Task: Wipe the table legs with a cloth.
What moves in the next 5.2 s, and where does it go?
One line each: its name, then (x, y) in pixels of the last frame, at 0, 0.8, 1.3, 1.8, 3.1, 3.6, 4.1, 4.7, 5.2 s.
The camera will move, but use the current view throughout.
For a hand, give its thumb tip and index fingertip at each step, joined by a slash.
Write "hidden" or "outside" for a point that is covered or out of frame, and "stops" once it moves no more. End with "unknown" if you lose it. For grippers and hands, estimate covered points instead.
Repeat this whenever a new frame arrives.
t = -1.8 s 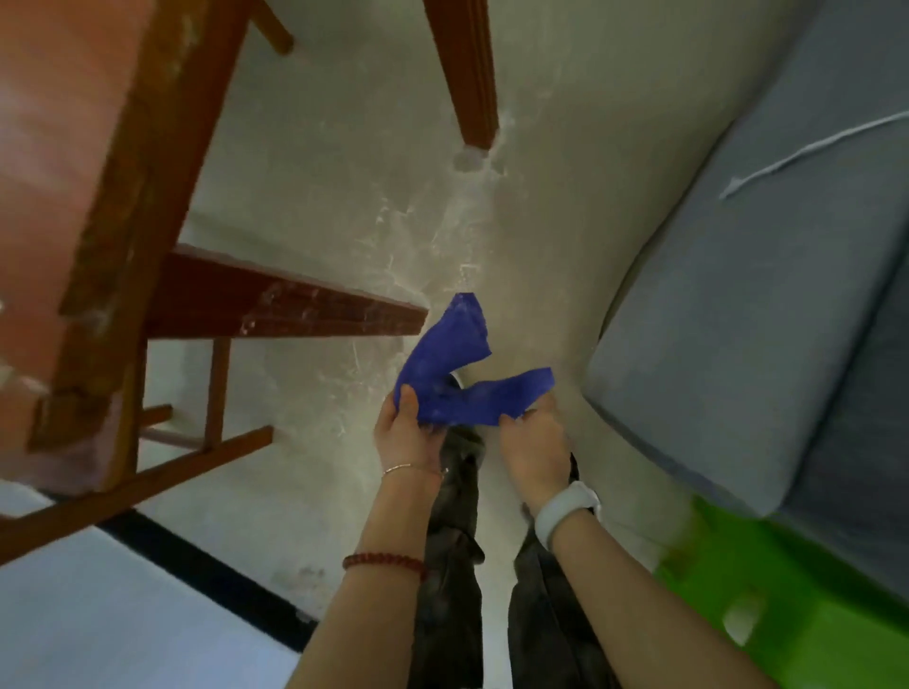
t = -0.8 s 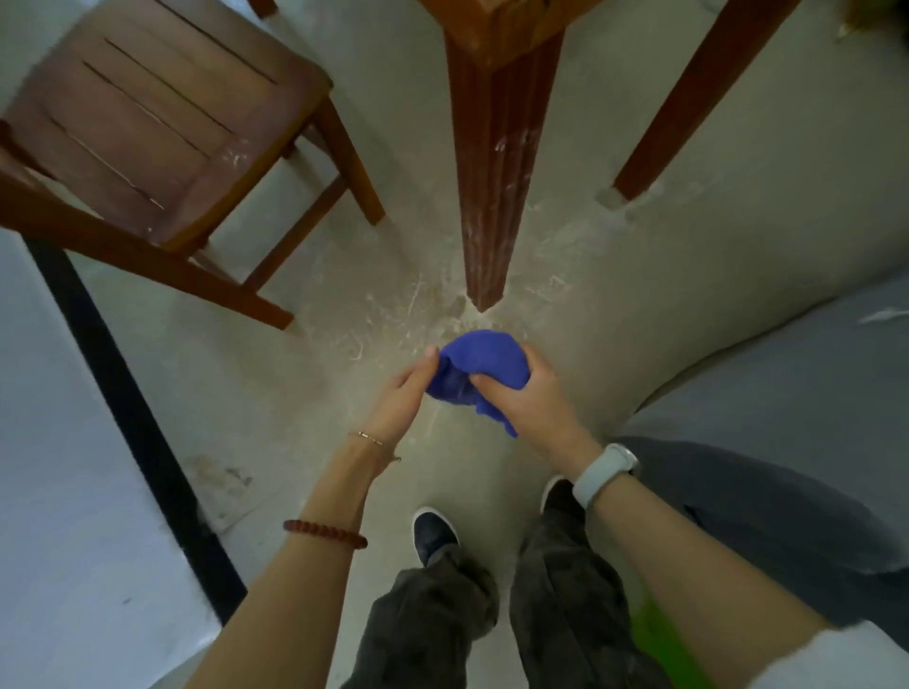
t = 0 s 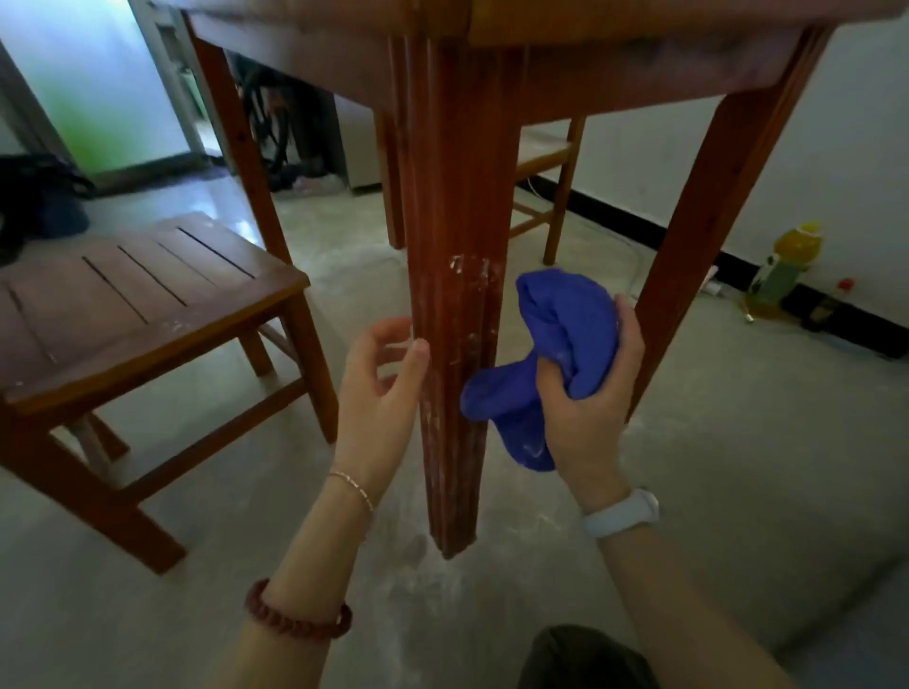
blue cleaning cloth: (547, 362) (483, 252) (504, 390) (459, 557) (447, 569) (452, 499) (470, 489) (421, 226) (432, 382)
left hand: (420, 338)/(419, 313) (401, 262)/(418, 236) (474, 299)/(411, 247) (463, 316)/(409, 257) (440, 419)/(420, 386) (439, 417)/(419, 387) (447, 420)/(421, 384) (364, 314)/(424, 326) (369, 338)/(426, 354)
right hand: (542, 350)/(610, 296) (500, 242)/(507, 176) (520, 382)/(514, 342) (466, 531)/(459, 505) (459, 556)/(462, 525) (460, 489)/(466, 466) (490, 464)/(496, 434) (435, 266)/(402, 214) (434, 431)/(413, 394)

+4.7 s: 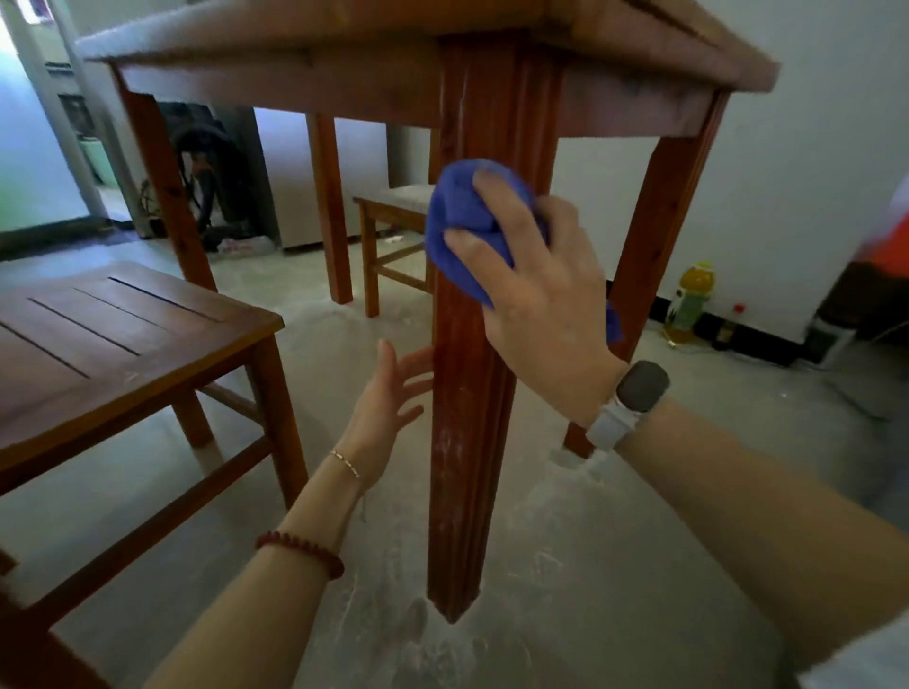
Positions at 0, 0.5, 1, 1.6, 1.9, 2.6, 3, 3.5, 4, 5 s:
blue cleaning cloth: (476, 227) (457, 404) (479, 399) (490, 402) (475, 549) (510, 556) (519, 588) (508, 637) (521, 575) (550, 489)
left hand: (387, 335)/(445, 345) (385, 365)/(442, 378) (383, 332)/(444, 354) (357, 404)/(395, 418) (357, 546)/(358, 534) (363, 576)/(364, 560) (421, 563)/(421, 546) (444, 600)/(465, 604) (508, 592)/(475, 531) (487, 451)/(443, 435)
right hand: (486, 268)/(460, 214) (464, 457)/(440, 419) (478, 460)/(448, 415) (445, 422)/(436, 403) (426, 573)/(417, 551) (490, 619)/(490, 615) (524, 568)/(497, 561) (526, 549)/(517, 560) (510, 520)/(507, 536) (552, 476)/(569, 454)

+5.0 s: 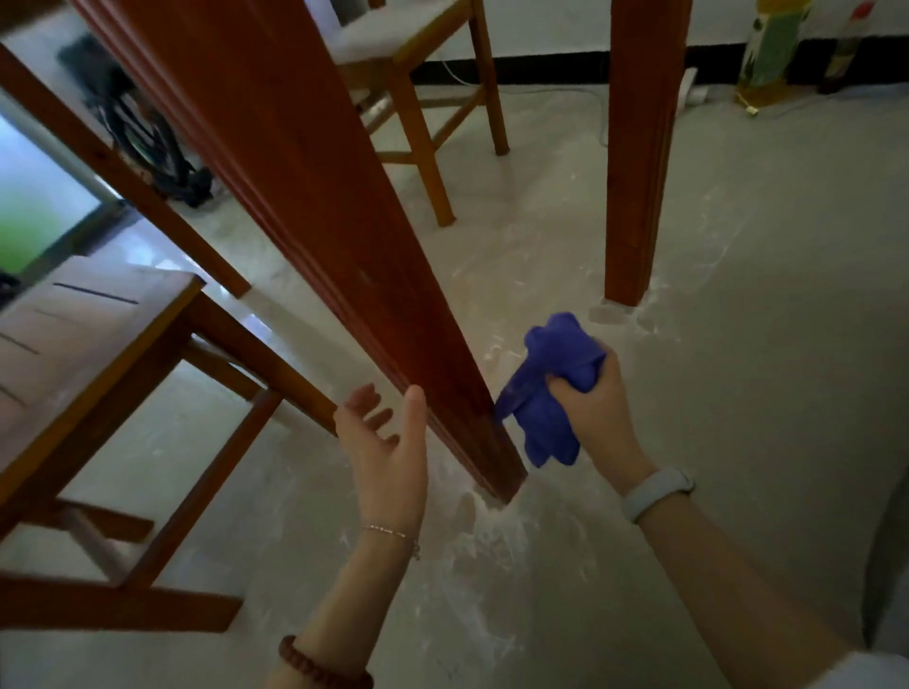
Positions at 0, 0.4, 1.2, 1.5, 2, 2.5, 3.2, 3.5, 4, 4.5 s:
blue cleaning cloth: (547, 386) (376, 87) (446, 305) (499, 421) (551, 487) (446, 538) (216, 270) (232, 225) (441, 489) (460, 504)
left hand: (422, 383)/(378, 372) (259, 166)/(211, 158) (385, 306)/(333, 287) (444, 388)/(396, 371) (458, 426)/(406, 388) (420, 511)/(404, 448) (199, 216)/(148, 180) (185, 124)/(197, 98) (445, 442)/(461, 441) (459, 457)/(471, 452)
right hand: (546, 371)/(567, 337) (364, 45)/outside (431, 287)/(402, 271) (493, 402)/(487, 410) (524, 456)/(513, 454) (436, 495)/(433, 485) (292, 320)/(346, 242) (256, 314)/(258, 210) (434, 438)/(473, 379) (443, 436)/(484, 383)

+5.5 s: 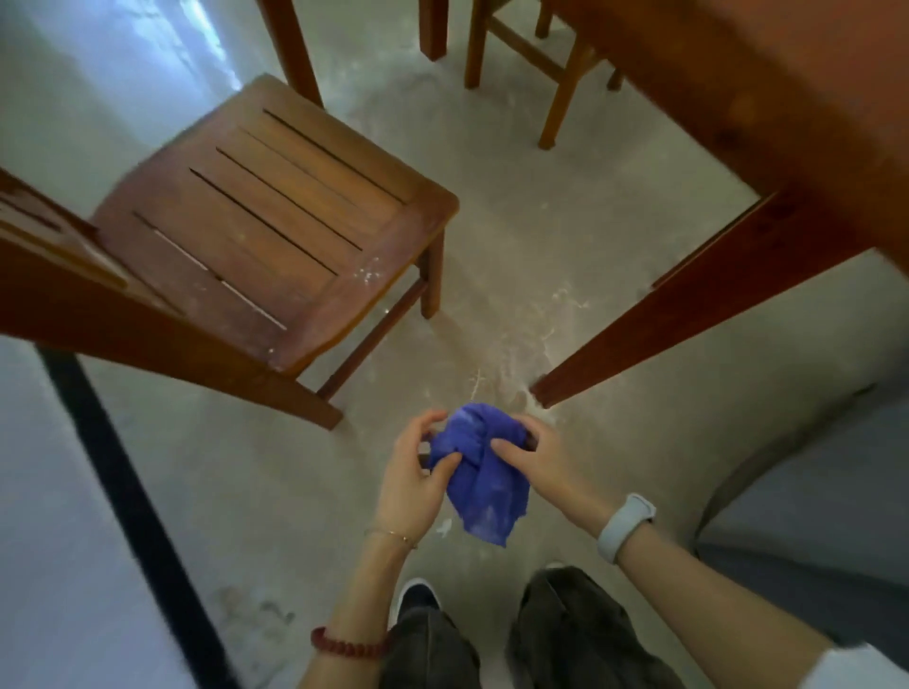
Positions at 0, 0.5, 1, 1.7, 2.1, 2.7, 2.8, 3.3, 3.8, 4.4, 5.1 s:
blue cleaning cloth: (480, 466) (443, 562) outside hidden hidden hidden hidden hidden hidden (373, 561) hidden
left hand: (456, 453)/(454, 420) (290, 427)/(325, 410) outside/(174, 481) unknown
right hand: (491, 442)/(493, 432) (540, 478)/(488, 446) outside/(706, 538) unknown

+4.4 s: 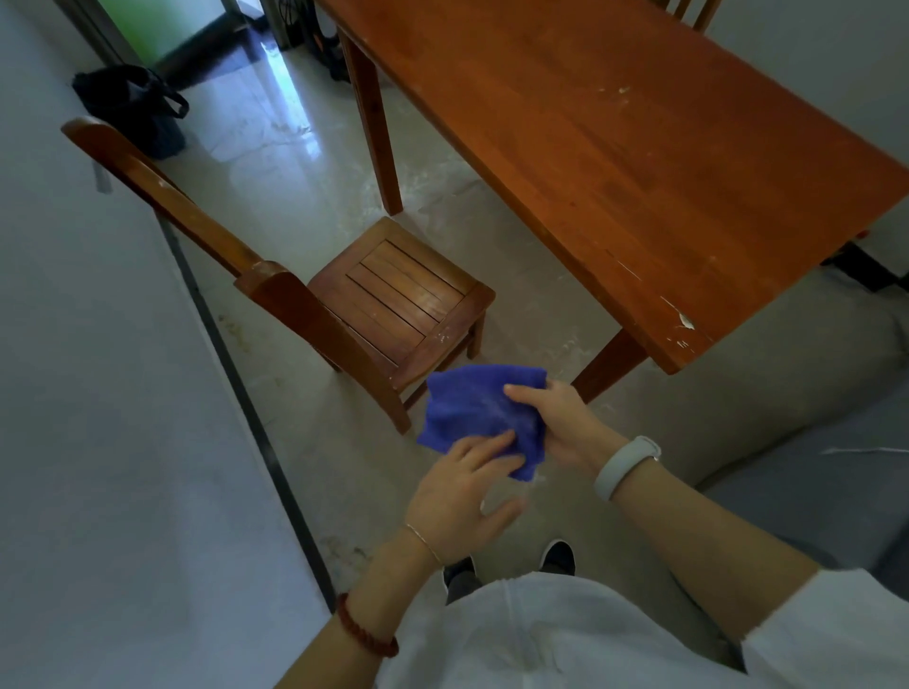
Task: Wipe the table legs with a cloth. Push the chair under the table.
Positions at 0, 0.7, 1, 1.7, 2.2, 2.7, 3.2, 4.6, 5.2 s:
blue cleaning cloth: (480, 412) (539, 410) (600, 376) (691, 297) (679, 302) (671, 296) stops
wooden chair with slatted seat: (362, 305) (362, 305) (362, 305) (362, 305) (362, 305) (362, 305) (362, 305) (362, 284) (399, 245)
left hand: (526, 498)/(523, 463) (546, 423)/(509, 347) (609, 371)/(591, 348) (681, 287)/(651, 270) (687, 312)/(660, 292) (497, 269)/(476, 235) (145, 266)/(125, 239) (215, 146)/(228, 146) (306, 91)/(312, 101)
right hand: (503, 385)/(497, 385) (545, 402)/(571, 330) (626, 364)/(612, 333) (716, 260)/(708, 248) (708, 296)/(691, 271) (553, 270)/(532, 258) (172, 269)/(173, 214) (234, 194)/(268, 181) (313, 124)/(336, 109)

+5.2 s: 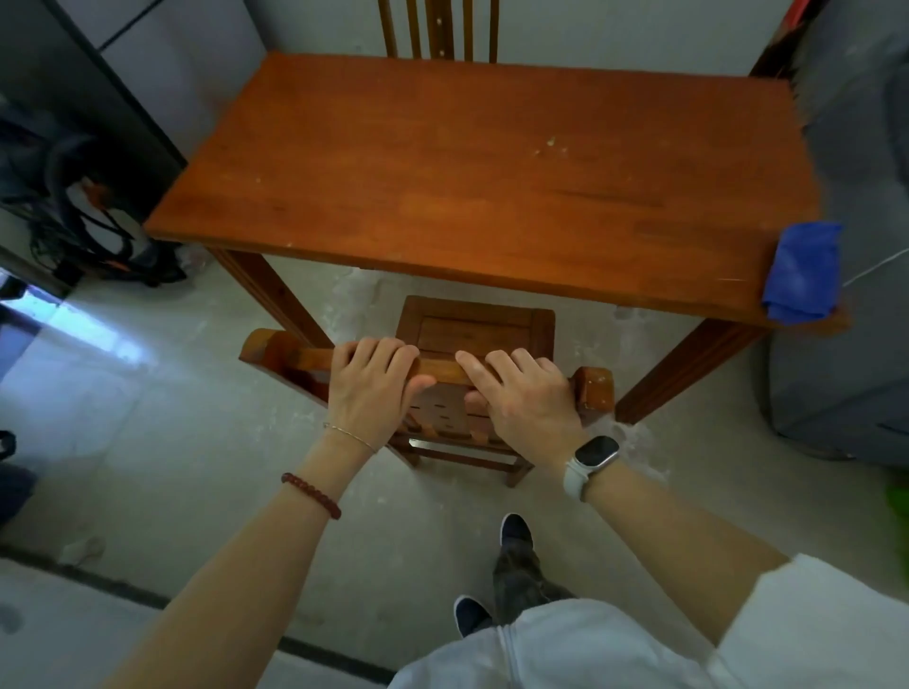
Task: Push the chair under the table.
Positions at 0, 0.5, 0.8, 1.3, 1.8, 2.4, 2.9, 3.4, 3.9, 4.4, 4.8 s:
wooden chair with slatted seat: (449, 398) (431, 364) (438, 354) (430, 338) (427, 339) (509, 342) (509, 342) (509, 342) hidden hidden hidden
left hand: (431, 357)/(404, 357) (414, 290)/(390, 300) (414, 273)/(394, 285) (402, 248)/(384, 264) (394, 248)/(380, 256) (161, 416)/(135, 402) (23, 350)/(14, 345) outside (32, 126)/(39, 125) (187, 16)/(197, 16) outside
right hand: (468, 385)/(467, 349) (446, 316)/(449, 287) (452, 297)/(455, 273) (436, 275)/(438, 251) (429, 274)/(431, 247) (219, 394)/(214, 382) (78, 315)/(81, 307) (30, 213)/(34, 211) (85, 125)/(99, 122) (212, 32)/(226, 33) outside

